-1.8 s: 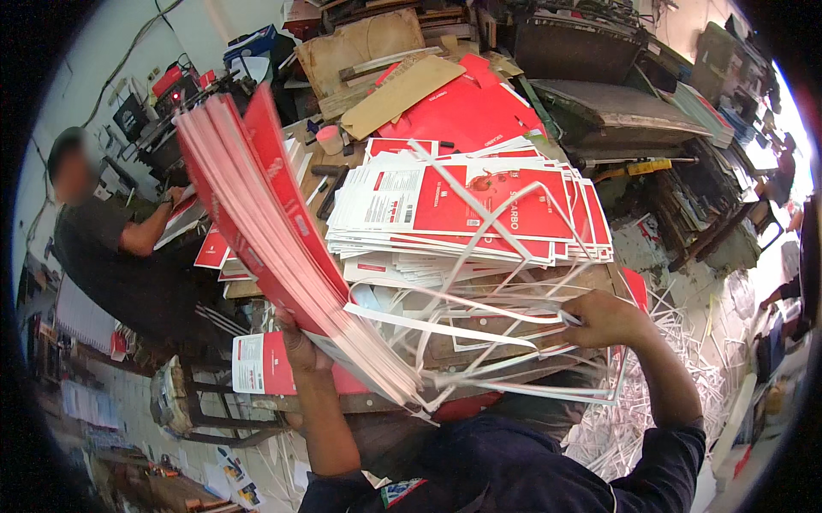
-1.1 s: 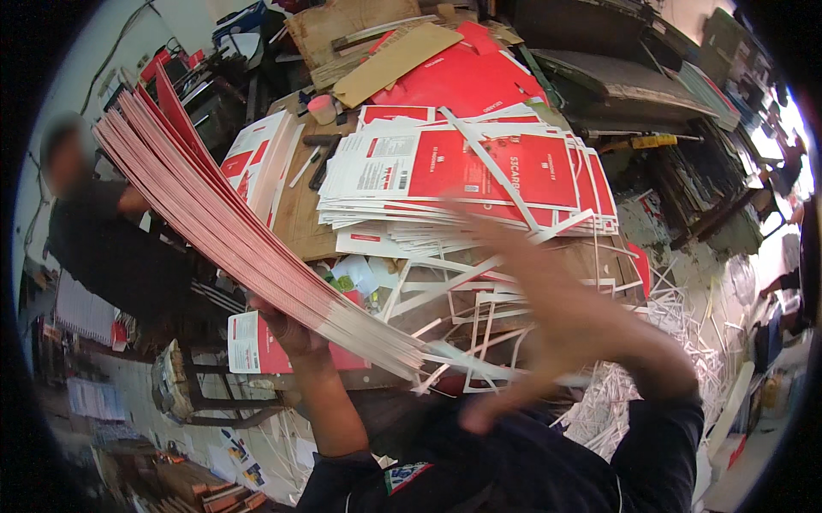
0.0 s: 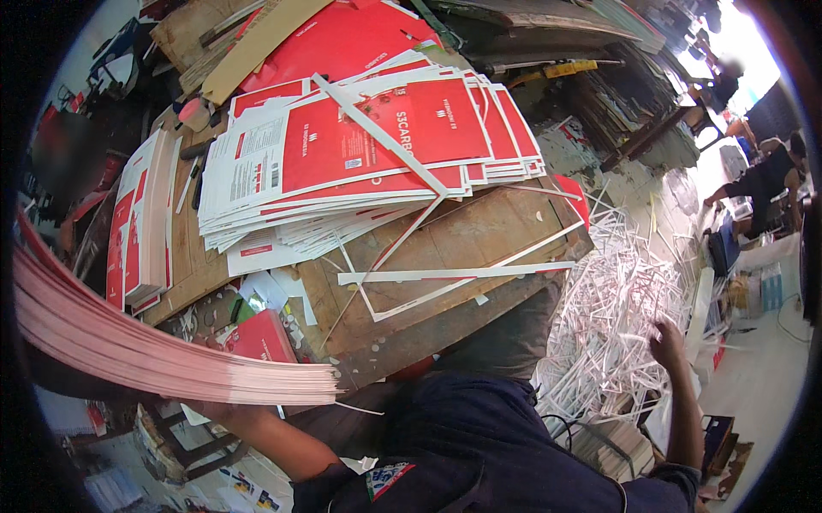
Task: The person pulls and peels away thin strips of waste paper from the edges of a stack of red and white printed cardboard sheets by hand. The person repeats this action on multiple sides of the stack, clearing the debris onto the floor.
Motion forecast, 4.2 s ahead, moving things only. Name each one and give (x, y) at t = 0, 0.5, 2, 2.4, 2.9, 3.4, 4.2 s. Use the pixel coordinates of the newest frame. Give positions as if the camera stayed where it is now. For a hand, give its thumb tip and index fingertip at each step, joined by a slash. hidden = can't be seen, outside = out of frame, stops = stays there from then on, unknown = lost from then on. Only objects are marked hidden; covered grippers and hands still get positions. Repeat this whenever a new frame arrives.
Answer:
stack of red and white printed sheets: (154, 359) (146, 351) (419, 280) (402, 273) (414, 287) (398, 278) (401, 275)
long white paper strip: (380, 135) (396, 140) hidden hidden hidden hidden hidden
left hand: (181, 389)/(170, 353) (189, 428)/(186, 362) (320, 358)/(244, 291) (303, 330)/(262, 303) (287, 342)/(249, 312) (252, 342)/(232, 319) (235, 348)/(218, 324)
right hand: (651, 352)/(655, 333) (413, 323)/(388, 286) (558, 273)/(579, 210) (541, 251)/(563, 206) (548, 270)/(541, 232) (540, 260)/(535, 238) (536, 262)/(536, 249)

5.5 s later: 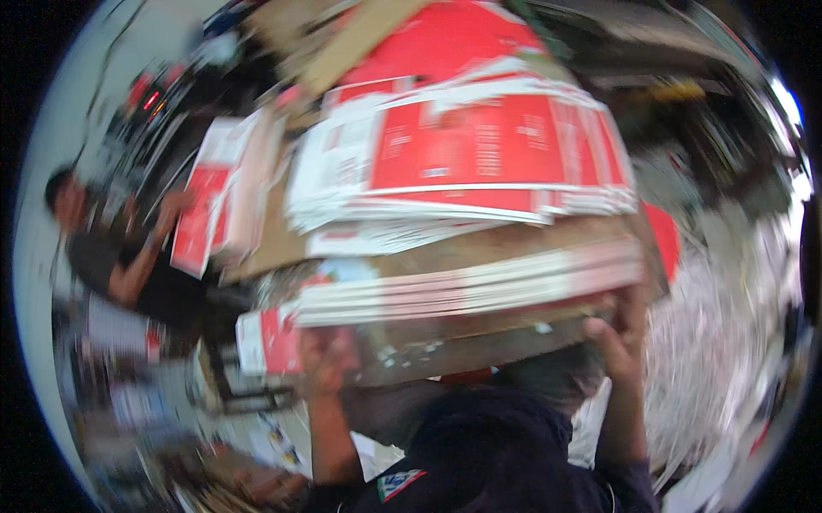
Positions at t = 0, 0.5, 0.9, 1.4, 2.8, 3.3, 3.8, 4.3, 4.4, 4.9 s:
stack of red and white printed sheets: (469, 292) (449, 295) (398, 299) (395, 301) (557, 165) (733, 44) (571, 132) (523, 233) (518, 243) (503, 255)
thin bundle of white paper strips: hidden hidden hidden hidden (453, 321) (533, 368) hidden hidden hidden hidden
long white paper strip: hidden hidden hidden hidden hidden hidden hidden (412, 264) (362, 293) (307, 349)
left hand: (342, 339)/(315, 294) (327, 306)/(326, 287) (319, 301)/(332, 287) (317, 310)/(330, 304) (410, 351)/(419, 343) (456, 413)/(446, 416) (592, 472)/(609, 458) (360, 306)/(316, 269) (361, 312)/(349, 293) (203, 431)/(206, 423)
right hand: (587, 325)/(621, 250) (612, 287)/(641, 235) (460, 322)/(456, 229) (458, 313)/(460, 248) (601, 227)/(636, 126) unknown

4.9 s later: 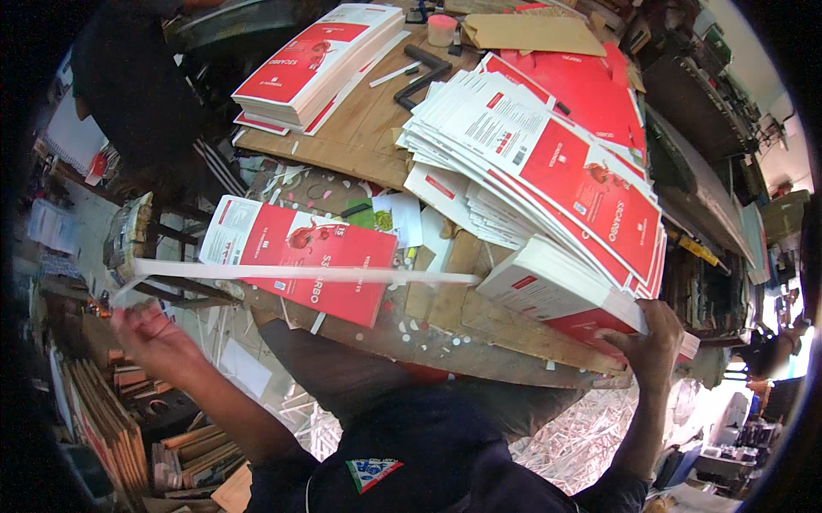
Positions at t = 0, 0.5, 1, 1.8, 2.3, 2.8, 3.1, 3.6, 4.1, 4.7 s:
stack of red and white printed sheets: (572, 298) (558, 305) (556, 310) (528, 311) (311, 285) (301, 263) (275, 283) (452, 324) (534, 321) (543, 303)
stack of red and white printed sheets: (298, 256) (298, 256) (298, 256) (298, 256) (290, 246) (282, 235) (277, 229) (459, 277) (546, 293) (580, 291)
left hand: (126, 319)/(132, 309) (228, 405)/(222, 414) (499, 310)/(475, 241) (441, 306)/(423, 278) (212, 246)/(217, 244) (220, 212)/(223, 227) (183, 253)/(185, 237) (334, 328)/(290, 263) (464, 323)/(432, 236) (462, 271)/(440, 233)
right hand: (601, 338)/(638, 303) (589, 340)/(627, 307) (613, 354)/(647, 318) (598, 365)/(619, 350) (425, 327)/(421, 310) (359, 289)/(390, 255) (353, 296)/(389, 250) (596, 375)/(650, 309) (618, 368)/(650, 330) (603, 369)/(635, 344)

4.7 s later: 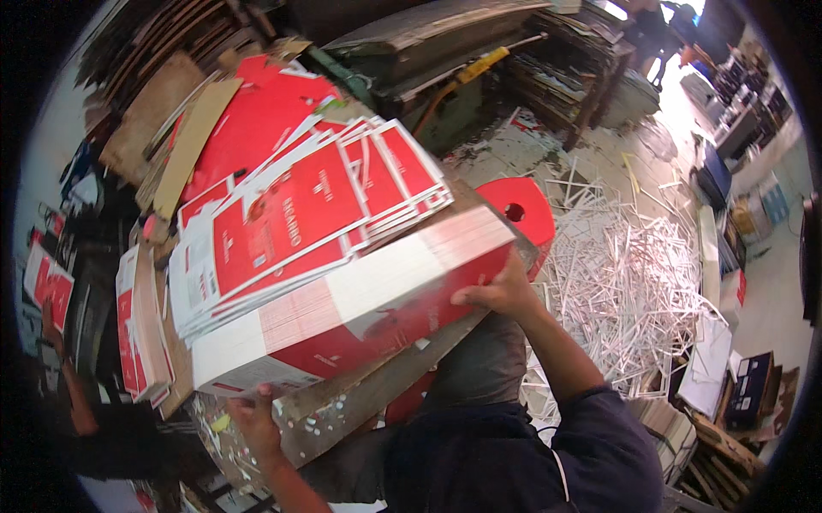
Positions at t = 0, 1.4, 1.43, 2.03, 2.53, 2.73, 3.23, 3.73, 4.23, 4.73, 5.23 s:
stack of red and white printed sheets: (360, 314) (521, 213) (521, 212) (528, 202) (514, 192) (507, 214) (507, 214) (507, 214) (507, 214) (507, 214) hidden
stack of white-bordered red printed sheets: (270, 231) (270, 231) (270, 231) (270, 231) (279, 232) (281, 227) (278, 225) (268, 230) (276, 249) (356, 306) (375, 354)
left hand: (269, 380)/(247, 368) (285, 275)/(229, 249) (278, 281)/(223, 257) (207, 326)/(184, 328) (186, 309)/(181, 312) (186, 297)/(186, 301) (186, 288)/(189, 293) (190, 302)/(190, 301) (200, 335)/(191, 323) (273, 410)/(231, 388) (247, 405)/(219, 387)
right hand: (459, 300)/(477, 231) (552, 238)/(550, 251) (553, 237)/(551, 249) (522, 248)/(523, 251) (533, 217)/(529, 215) (542, 168)/(535, 166) (339, 199)/(366, 177) (343, 208)/(349, 218) (340, 225)/(350, 217) (446, 275)/(433, 233) (461, 281)/(451, 262)

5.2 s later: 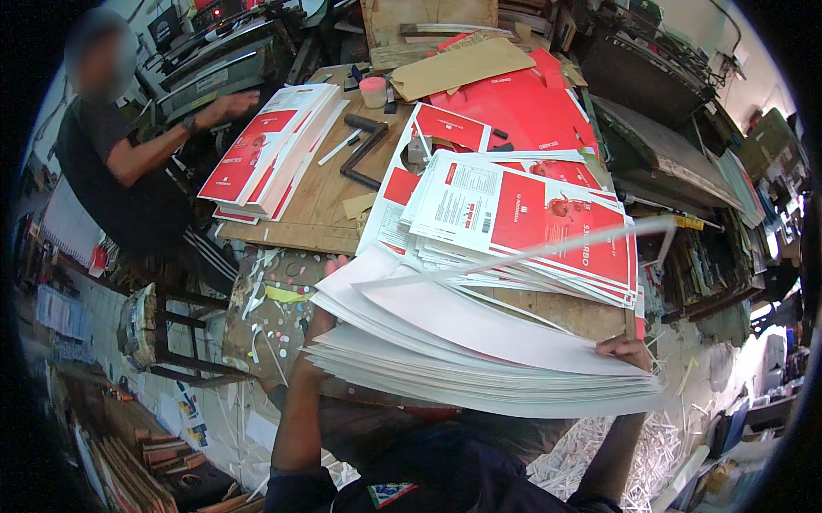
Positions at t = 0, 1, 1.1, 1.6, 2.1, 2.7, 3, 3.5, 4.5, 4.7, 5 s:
stack of white-bordered red printed sheets: (482, 359) (500, 299) (505, 302) (505, 296) (499, 314) (500, 284) (499, 301) (513, 318) (509, 301) (511, 299) (511, 294)
left hand: (360, 315)/(334, 272) (407, 327)/(371, 244) (407, 329)/(363, 232) (363, 254)/(359, 235) (361, 246)/(368, 232) (322, 278)/(365, 232) (394, 325)/(377, 272) (436, 337)/(406, 265) (485, 327)/(505, 257) (486, 331)/(505, 256) (498, 325)/(504, 256)
right hand: (621, 366)/(617, 348) (624, 340)/(641, 294) (625, 344)/(649, 290) (667, 318)/(657, 288) (650, 311)/(650, 292) (642, 327)/(647, 276) (614, 323)/(631, 292) (631, 348)/(652, 309) (637, 371)/(654, 353) (618, 399)/(642, 357) (554, 332)/(562, 297)

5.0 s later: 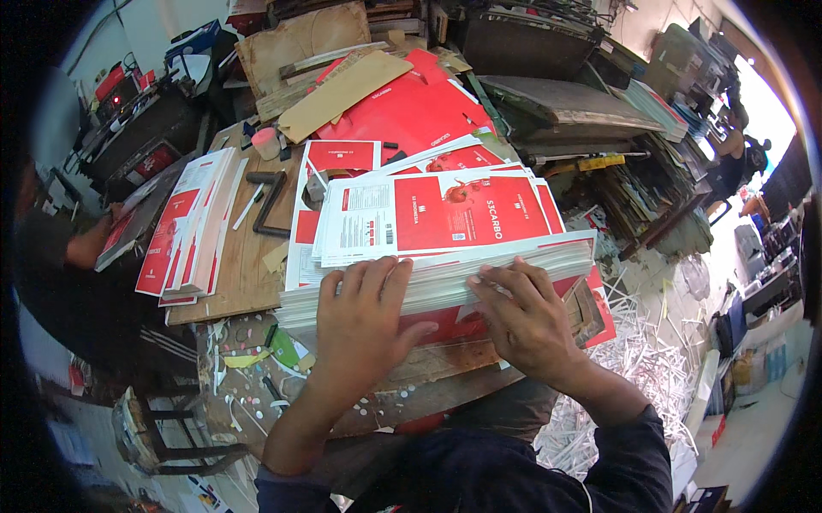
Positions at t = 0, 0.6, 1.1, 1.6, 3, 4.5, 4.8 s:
bunch of white paper border strips: hidden hidden hidden hidden (495, 321) (449, 382) (449, 382)
left hand: (428, 328)/(407, 263) (428, 322)/(402, 268) (407, 324)/(394, 270) (419, 323)/(397, 277) (413, 313)/(413, 296) (429, 326)/(410, 279) (424, 328)/(404, 289)
right hand: (484, 316)/(476, 282) (486, 314)/(478, 288) (458, 313)/(460, 289) (448, 320)/(471, 289) (458, 309)/(479, 314) (493, 316)/(477, 240) (574, 337)/(622, 283)

